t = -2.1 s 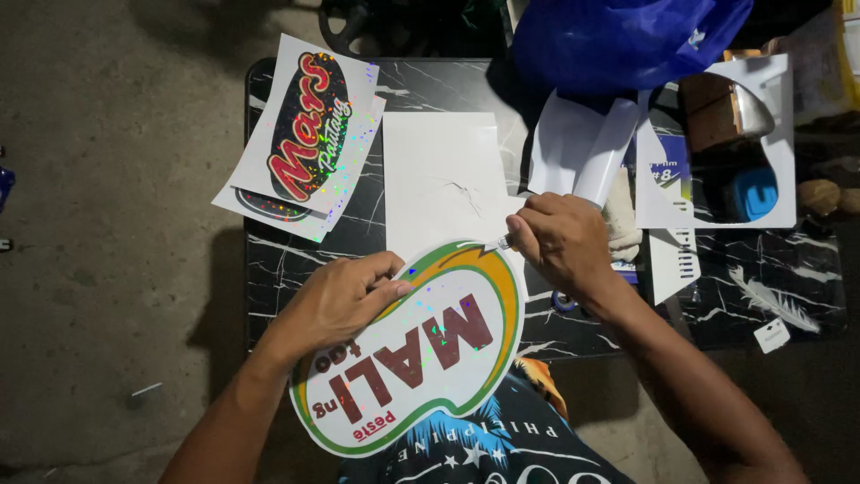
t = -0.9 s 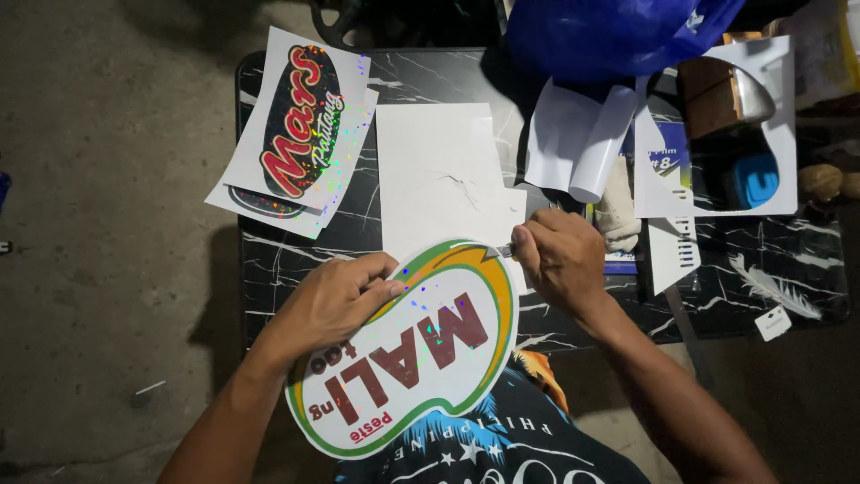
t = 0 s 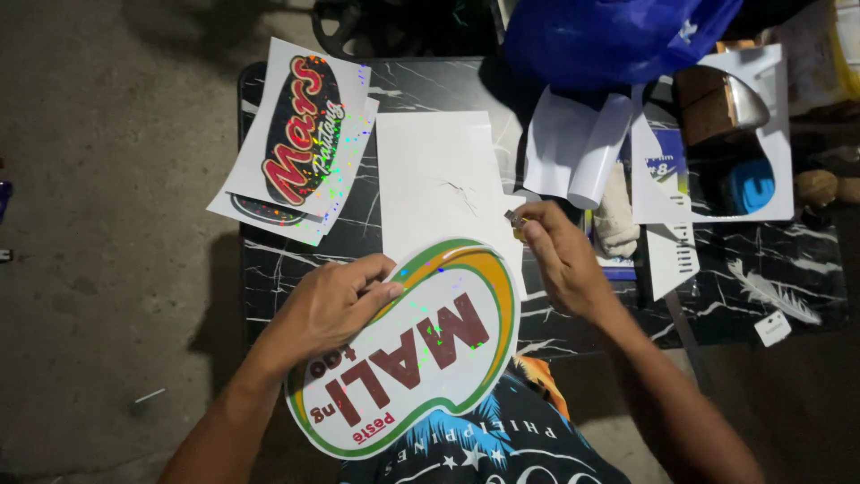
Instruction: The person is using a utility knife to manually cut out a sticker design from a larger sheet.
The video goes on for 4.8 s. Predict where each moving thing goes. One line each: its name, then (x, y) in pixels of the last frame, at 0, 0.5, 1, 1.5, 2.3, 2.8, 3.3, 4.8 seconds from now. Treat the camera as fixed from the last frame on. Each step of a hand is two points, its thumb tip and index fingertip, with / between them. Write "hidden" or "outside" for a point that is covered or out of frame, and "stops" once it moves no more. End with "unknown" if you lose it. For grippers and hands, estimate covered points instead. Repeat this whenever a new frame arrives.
yellow utility knife: (517, 222) (508, 237) (495, 240) (494, 247) (502, 252) (502, 254) (503, 256) (499, 262)
thin white paper offcut strip: (465, 251) (465, 251) (465, 251) (465, 251) (465, 251) (465, 251) (465, 251) (462, 287)
right hand: (530, 225)/(519, 220) (531, 237)/(505, 227) (501, 244)/(484, 235) (514, 245)/(484, 242) (510, 255)/(493, 250) (514, 252)/(497, 248) (513, 253)/(500, 251) (517, 261)/(503, 259)

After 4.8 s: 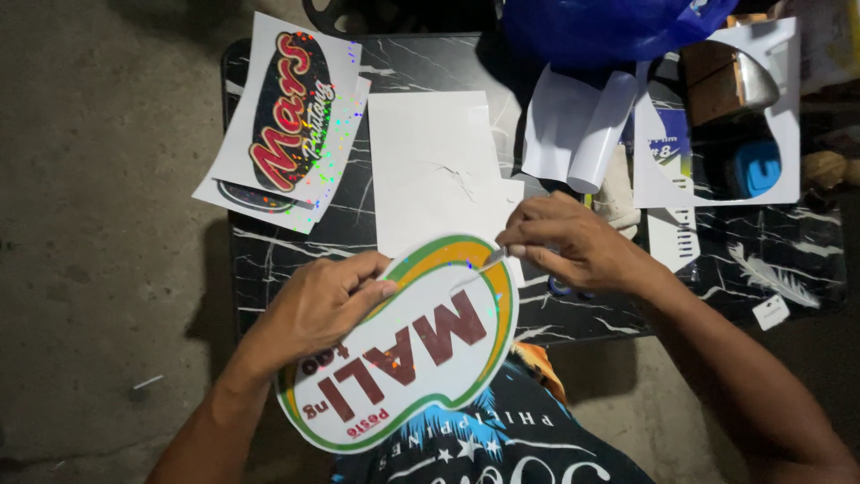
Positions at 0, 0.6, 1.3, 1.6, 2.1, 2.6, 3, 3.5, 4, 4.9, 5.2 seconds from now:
yellow utility knife: (501, 251) (501, 242) (504, 249) (507, 251) (509, 253) (509, 257) (511, 260) (512, 265) (510, 262) (508, 269) (511, 273)
thin white paper offcut strip: (465, 281) (452, 265) (459, 263) (461, 263) (462, 261) (462, 260) (463, 260) (462, 261) (461, 258) stops
right hand: (519, 251)/(505, 248) (511, 242)/(491, 236) (516, 247)/(498, 246) (517, 250)/(499, 249) (520, 252)/(503, 251) (522, 255)/(505, 254) (524, 257)/(507, 257) (525, 265)/(508, 263) (520, 264)/(503, 258) (521, 272)/(504, 263) (522, 277)/(508, 269)

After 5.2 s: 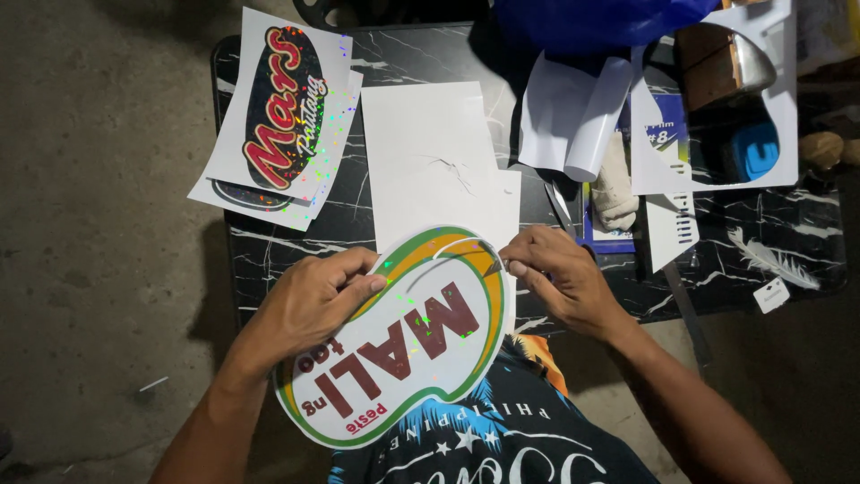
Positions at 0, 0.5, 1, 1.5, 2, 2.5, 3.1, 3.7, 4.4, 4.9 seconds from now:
green and yellow MALI sticker: (395, 336) (395, 336) (393, 335) (389, 326) (401, 279) (404, 283) (403, 282) (401, 280) stops
yellow utility knife: (504, 265) (505, 276) (504, 285) (498, 279) (485, 180) (486, 185) (491, 196) (490, 205) (488, 221) (486, 229)
thin white paper offcut strip: (447, 246) (448, 250) (449, 254) (443, 233) (416, 132) (419, 139) (423, 139) (416, 138) (416, 142) (412, 144)
left hand: (382, 277)/(379, 280) (382, 278)/(379, 282) (378, 277)/(377, 279) (371, 265)/(367, 272) (360, 228)/(364, 227) (359, 234)/(365, 234) (358, 233)/(367, 230) (354, 233)/(360, 231) (347, 235)/(353, 234) (343, 236)/(349, 230)
right hand: (515, 268)/(501, 260) (516, 278)/(503, 271) (517, 288)/(504, 279) (510, 283)/(501, 274) (497, 177)/(484, 175) (498, 186)/(485, 183) (502, 198)/(488, 198) (502, 206)/(487, 205) (499, 224)/(487, 220) (499, 234)/(487, 230)

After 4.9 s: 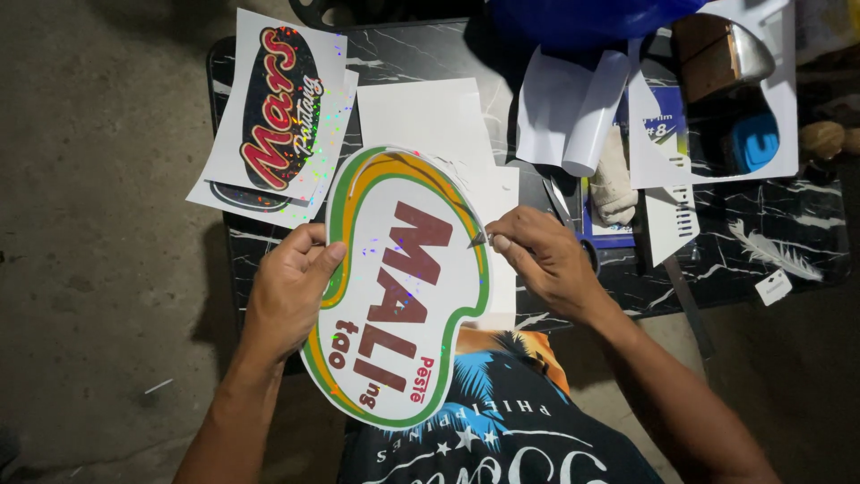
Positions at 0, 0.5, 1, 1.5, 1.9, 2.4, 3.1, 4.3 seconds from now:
green and yellow MALI sticker: (396, 288) (392, 287) (389, 289) (387, 287) (385, 286) (382, 289) (368, 283) (382, 276)
yellow utility knife: (486, 238) (484, 248) (484, 258) (483, 266) (480, 270) (478, 281) (477, 319) (532, 285)
thin white paper offcut strip: (410, 153) (405, 160) (403, 171) (403, 195) (402, 199) (401, 201) (383, 222) (395, 239)
left hand: (342, 247)/(349, 240) (336, 248)/(343, 240) (333, 251)/(340, 245) (330, 249)/(338, 243) (329, 249)/(336, 244) (327, 251)/(334, 246) (306, 248)/(313, 242) (324, 251)/(318, 235)
right hand: (499, 243)/(488, 238) (495, 253)/(485, 249) (494, 262)/(483, 259) (492, 271)/(481, 267) (491, 276)/(479, 271) (487, 288)/(476, 282) (489, 320)/(475, 318) (488, 287)/(519, 236)

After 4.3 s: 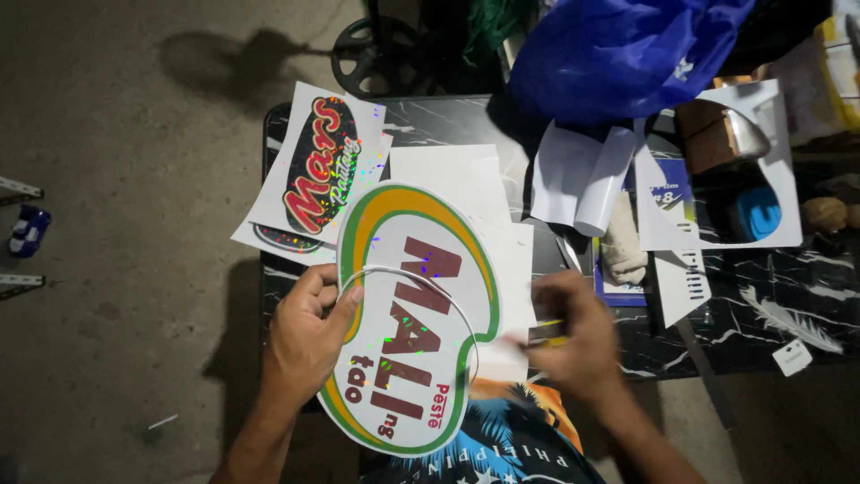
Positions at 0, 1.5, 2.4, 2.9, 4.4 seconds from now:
green and yellow MALI sticker: (408, 319) (425, 302) (433, 339) (433, 351) (411, 360)
yellow utility knife: (548, 336) (567, 351) (585, 366) (542, 279) (474, 279)
thin white paper offcut strip: (430, 284) (565, 238) stops
left hand: (359, 291)/(353, 277) (378, 318)/(369, 285) (441, 264)/(415, 236) (453, 270)/(426, 257) (441, 269)/(423, 258)
right hand: (506, 336)/(536, 289) (530, 351)/(522, 333) (545, 379)/(533, 359) (558, 274)/(529, 278) (497, 281)/(469, 270)

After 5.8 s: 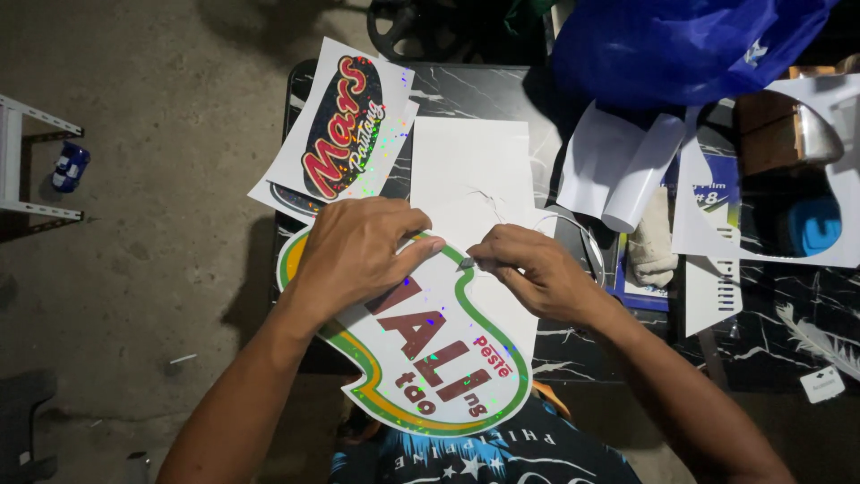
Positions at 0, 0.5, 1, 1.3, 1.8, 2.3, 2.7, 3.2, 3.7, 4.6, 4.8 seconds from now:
yellow utility knife: (477, 262) (476, 264) (476, 263) (476, 267) (478, 270) (482, 273) (480, 277) (479, 279) (478, 281) stops
right hand: (499, 271)/(470, 254) (494, 274)/(470, 260) (487, 272)/(472, 257) (487, 278)/(467, 261) (481, 277)/(467, 263) (484, 279)/(472, 266) (486, 283)/(471, 264) (484, 287)/(471, 270) (484, 289)/(471, 272) stops

